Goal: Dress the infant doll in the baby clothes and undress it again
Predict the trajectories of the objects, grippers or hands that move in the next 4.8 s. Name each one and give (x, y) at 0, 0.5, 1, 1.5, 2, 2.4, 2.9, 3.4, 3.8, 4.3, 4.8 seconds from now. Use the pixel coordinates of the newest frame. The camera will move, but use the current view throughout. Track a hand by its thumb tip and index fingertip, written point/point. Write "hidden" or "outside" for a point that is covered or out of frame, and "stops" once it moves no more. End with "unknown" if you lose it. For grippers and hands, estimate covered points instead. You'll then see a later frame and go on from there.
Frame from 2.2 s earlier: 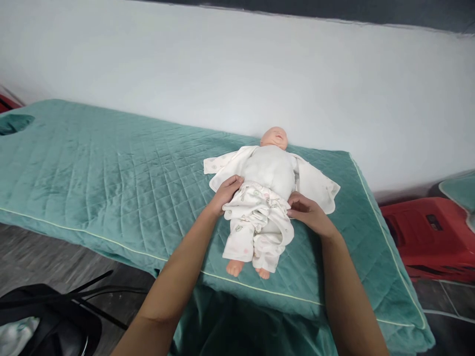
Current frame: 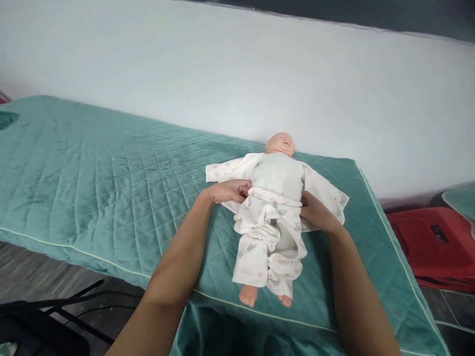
left hand: (248, 208)/(254, 197) (247, 192)/(244, 187) (250, 200)/(254, 194) (255, 198)/(259, 190) (251, 197)/(259, 193) (251, 190)/(252, 196) (255, 183)/(258, 181) (264, 201)/(258, 196) (263, 171)/(255, 174) (259, 174)/(257, 176) (256, 177)/(253, 180)

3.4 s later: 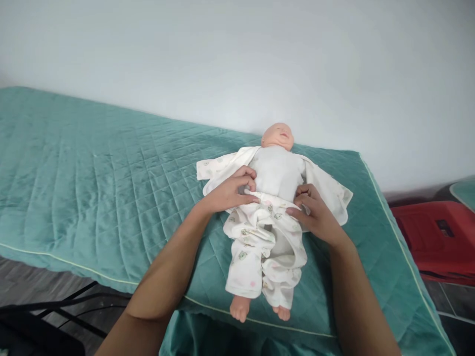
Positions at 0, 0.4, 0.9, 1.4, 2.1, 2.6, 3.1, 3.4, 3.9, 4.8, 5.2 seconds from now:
white patterned baby pants: (265, 243) (265, 230) (266, 231) (266, 232) (266, 232) (265, 232) (267, 232) (267, 230) (275, 232) (265, 226) (266, 225)
infant doll: (275, 172) (275, 172) (275, 172) (275, 172) (275, 172) (275, 172) (275, 172) (275, 172) (277, 159) stops
left hand: (260, 201)/(253, 195) (259, 167)/(250, 170) (255, 170)/(252, 172) (252, 174)/(248, 177) (247, 183)/(243, 181) (246, 186)/(246, 183) (242, 192)/(249, 188) (245, 193)/(256, 191) (253, 191)/(262, 182) (246, 185)/(254, 181) (244, 186)/(254, 182)
right hand: (289, 210)/(297, 212) (292, 183)/(300, 192) (303, 176)/(308, 186) (302, 185)/(305, 190) (301, 193)/(301, 189) (298, 198)/(296, 195) (294, 193)/(291, 191) (292, 191)/(291, 184) (300, 189)/(297, 183) (292, 192)/(294, 190) (291, 191)/(289, 187)

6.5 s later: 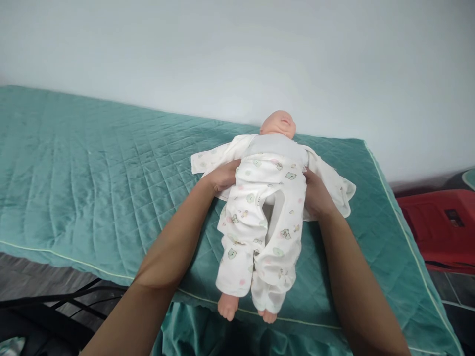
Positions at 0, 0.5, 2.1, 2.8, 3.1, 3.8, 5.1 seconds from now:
right hand: (285, 179)/(284, 171) (282, 183)/(282, 178) (282, 182)/(282, 182) (286, 178)/(286, 181) (285, 178)/(287, 180) (288, 176)/(287, 176) (301, 168)/(302, 172)

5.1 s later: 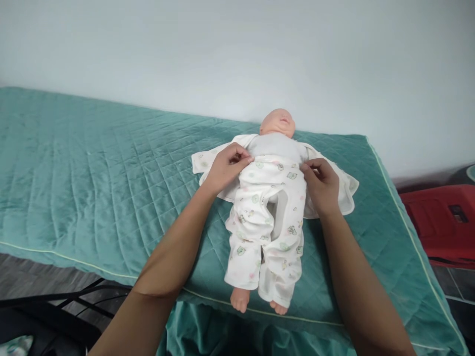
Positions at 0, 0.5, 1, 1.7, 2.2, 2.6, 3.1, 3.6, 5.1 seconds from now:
white patterned baby pants: (267, 223) (266, 226) (266, 227) (266, 227) (267, 220) (265, 223) (268, 219) (271, 210) (269, 205)
left hand: (252, 159)/(248, 161) (257, 166)/(253, 164) (259, 169)/(251, 170) (258, 160)/(251, 164) (260, 147)/(254, 153) (262, 153)/(257, 156) (261, 141)/(252, 148) (254, 135)/(253, 139) (225, 179)/(228, 165)
right hand: (302, 166)/(304, 169) (296, 171)/(299, 168) (295, 172)/(300, 175) (294, 172)/(303, 181) (293, 155)/(297, 165) (292, 159)/(295, 165) (288, 146)/(287, 155) (289, 136)/(300, 149) (309, 184)/(306, 167)

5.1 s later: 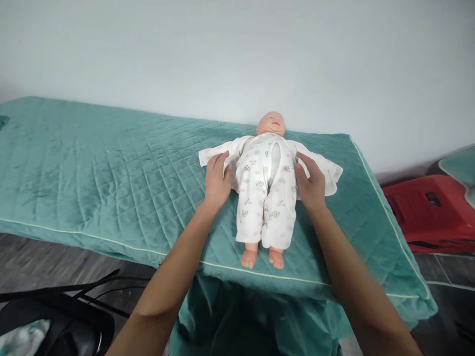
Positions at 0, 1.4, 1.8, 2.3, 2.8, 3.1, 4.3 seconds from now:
left hand: (230, 167)/(232, 156) (252, 253)/(257, 247) (268, 245)/(274, 242) (248, 260)/(258, 255) (239, 252)/(245, 250) (232, 226)/(237, 221) (245, 198)/(255, 195)
right hand: (298, 167)/(295, 155) (292, 249)/(288, 236) (289, 245)/(284, 242) (295, 266)/(290, 263) (286, 263)/(282, 266) (298, 218)/(293, 211) (293, 205)/(283, 202)

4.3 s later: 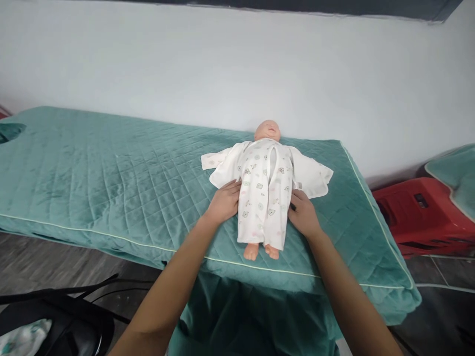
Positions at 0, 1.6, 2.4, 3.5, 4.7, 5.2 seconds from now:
white patterned baby pants: (265, 192) (262, 188) (260, 183) (259, 192) stops
white long-sleeved baby shirt: (307, 173) (307, 173) (307, 173) (298, 171) (256, 170) (258, 159)
left hand: (243, 198)/(253, 195) (250, 148)/(248, 154) (247, 147)/(258, 142) (236, 155)/(232, 158) (260, 155)/(252, 166) (260, 180)/(260, 179)
right hand: (288, 203)/(278, 201) (278, 148)/(282, 155) (280, 145)/(273, 144) (308, 168)/(315, 173) (284, 146)/(284, 154) (270, 145)/(276, 149)

